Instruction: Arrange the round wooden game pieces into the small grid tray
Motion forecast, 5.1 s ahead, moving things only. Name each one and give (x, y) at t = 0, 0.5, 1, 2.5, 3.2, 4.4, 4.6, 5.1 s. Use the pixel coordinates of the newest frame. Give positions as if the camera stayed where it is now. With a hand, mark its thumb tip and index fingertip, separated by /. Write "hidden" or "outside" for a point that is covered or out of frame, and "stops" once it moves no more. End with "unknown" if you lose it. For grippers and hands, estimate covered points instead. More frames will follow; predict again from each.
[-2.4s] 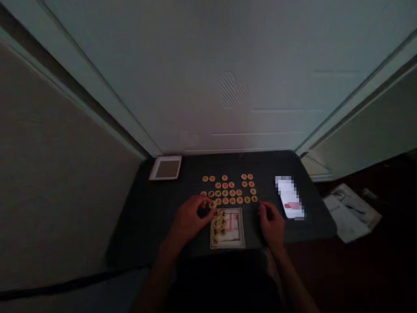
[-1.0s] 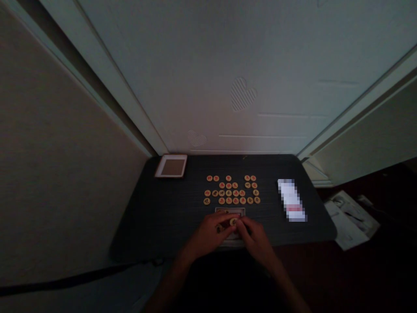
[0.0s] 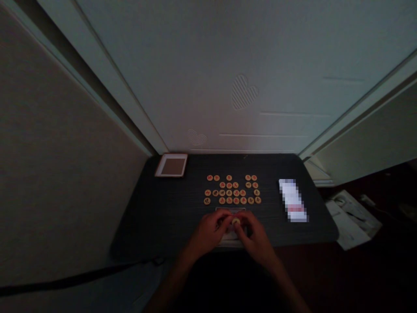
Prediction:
round wooden game piece: (236, 223) (239, 217) (240, 217) (241, 216) (241, 216) (229, 230) (225, 233) (225, 236)
left hand: (231, 219)/(234, 219) (216, 222)/(219, 219) (216, 221)/(218, 219) (223, 227)/(226, 212) (222, 226)/(228, 215) (217, 236)/(219, 231) stops
right hand: (236, 224)/(234, 219) (241, 221)/(236, 221) (241, 221)/(237, 219) (242, 221)/(238, 213) (242, 221)/(238, 213) (231, 232)/(226, 228) (228, 235)/(224, 233) (227, 237)/(224, 237)

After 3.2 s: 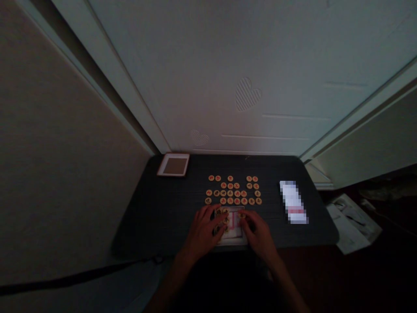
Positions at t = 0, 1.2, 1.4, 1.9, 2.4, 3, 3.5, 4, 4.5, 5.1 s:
round wooden game piece: (242, 217) (230, 229) (226, 233) (226, 236) stops
left hand: (223, 226)/(229, 215) (217, 236)/(220, 231) (217, 236)/(220, 231) (216, 236)/(220, 231) (217, 236)/(219, 232) (216, 235)/(219, 232) (217, 235)/(219, 232) (220, 229)/(225, 220) (219, 227)/(224, 213) (218, 224)/(223, 214)
right hand: (243, 221)/(239, 213) (233, 232)/(227, 228) (229, 235)/(225, 233) (228, 237)/(225, 237) (229, 236)/(226, 237) (231, 233)/(228, 235) (232, 232)/(229, 233) (233, 228)/(226, 227) stops

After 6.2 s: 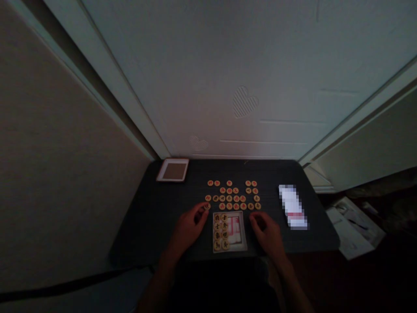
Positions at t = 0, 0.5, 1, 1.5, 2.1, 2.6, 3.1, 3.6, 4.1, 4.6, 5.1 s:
round wooden game piece: (216, 198) (216, 198) (216, 198) (216, 198) (215, 198) (215, 196) (222, 203) (230, 211) (237, 218) (237, 218) (231, 217)
left hand: (208, 212)/(208, 205) (200, 203)/(199, 197) (205, 212)/(207, 207) (209, 206)/(211, 200) (215, 202)/(219, 197) (216, 200)/(218, 194) (224, 206)/(226, 199) (230, 215)/(230, 210) (236, 221)/(239, 219) (230, 225)/(231, 214) (224, 230)/(228, 223)
right hand: (252, 218)/(250, 218) (262, 213)/(261, 210) (262, 212)/(261, 210) (263, 212)/(261, 210) (264, 212)/(262, 210) (264, 212)/(262, 210) (264, 212)/(262, 210) (257, 218)/(255, 214) (239, 225)/(237, 217) (240, 222)/(239, 217) (234, 219)/(231, 218)

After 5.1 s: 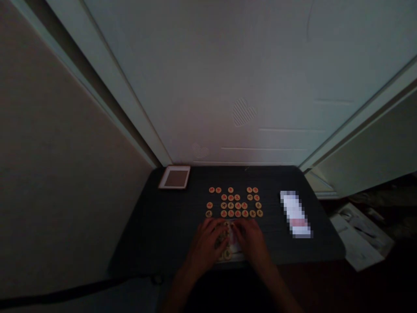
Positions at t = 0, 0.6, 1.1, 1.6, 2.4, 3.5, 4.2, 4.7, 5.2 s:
left hand: (226, 239)/(231, 231) (226, 237)/(231, 230) (229, 232)/(233, 223) (237, 229)/(236, 223) (233, 225)/(236, 225) (231, 224)/(234, 221) (232, 225)/(233, 221) (219, 218)/(221, 216) (219, 232)/(220, 223)
right hand: (237, 227)/(234, 226) (238, 230)/(233, 227) (241, 229)/(237, 225) (246, 229)/(247, 223) (239, 227)/(239, 230) (240, 226)/(242, 234) (239, 226)/(242, 234) (245, 227)/(247, 238) (240, 235)/(234, 230)

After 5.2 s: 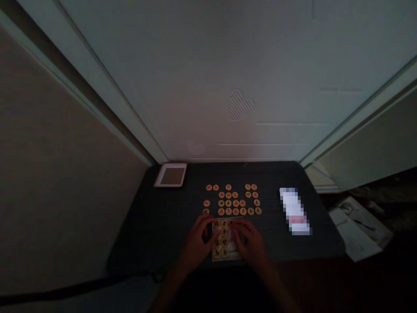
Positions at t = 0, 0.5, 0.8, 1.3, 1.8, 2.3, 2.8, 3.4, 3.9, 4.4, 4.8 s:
left hand: (216, 231)/(217, 222) (216, 234)/(218, 225) (213, 232)/(217, 225) (215, 235)/(217, 226) (222, 238)/(219, 224) (220, 236)/(219, 225) (212, 229)/(215, 224) (212, 229)/(216, 225) (202, 220)/(206, 214) (209, 217)/(210, 214) (206, 218)/(207, 213)
right hand: (237, 233)/(231, 228) (237, 232)/(230, 226) (236, 232)/(230, 227) (240, 233)/(235, 229) (239, 234)/(233, 232) (235, 235)/(229, 230) (234, 235)/(231, 232) (234, 235)/(230, 233) (241, 234)/(238, 233) stops

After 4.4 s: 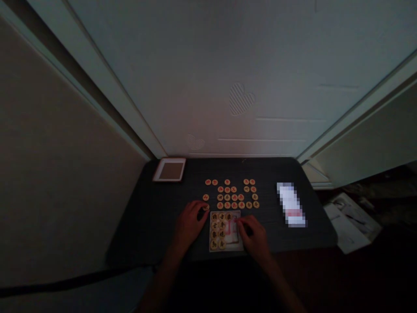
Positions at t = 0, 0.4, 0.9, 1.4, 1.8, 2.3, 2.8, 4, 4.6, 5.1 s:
round wooden game piece: (205, 207) (204, 207) (209, 205) (214, 207) (221, 211) (230, 220) (230, 220) stops
left hand: (207, 211)/(209, 207) (205, 211)/(206, 206) (210, 209)/(208, 204) (215, 211)/(213, 204) (222, 216)/(221, 207) (232, 226)/(231, 217) (231, 225)/(232, 218) (230, 227)/(232, 217) (231, 230)/(235, 220) (232, 229)/(235, 220)

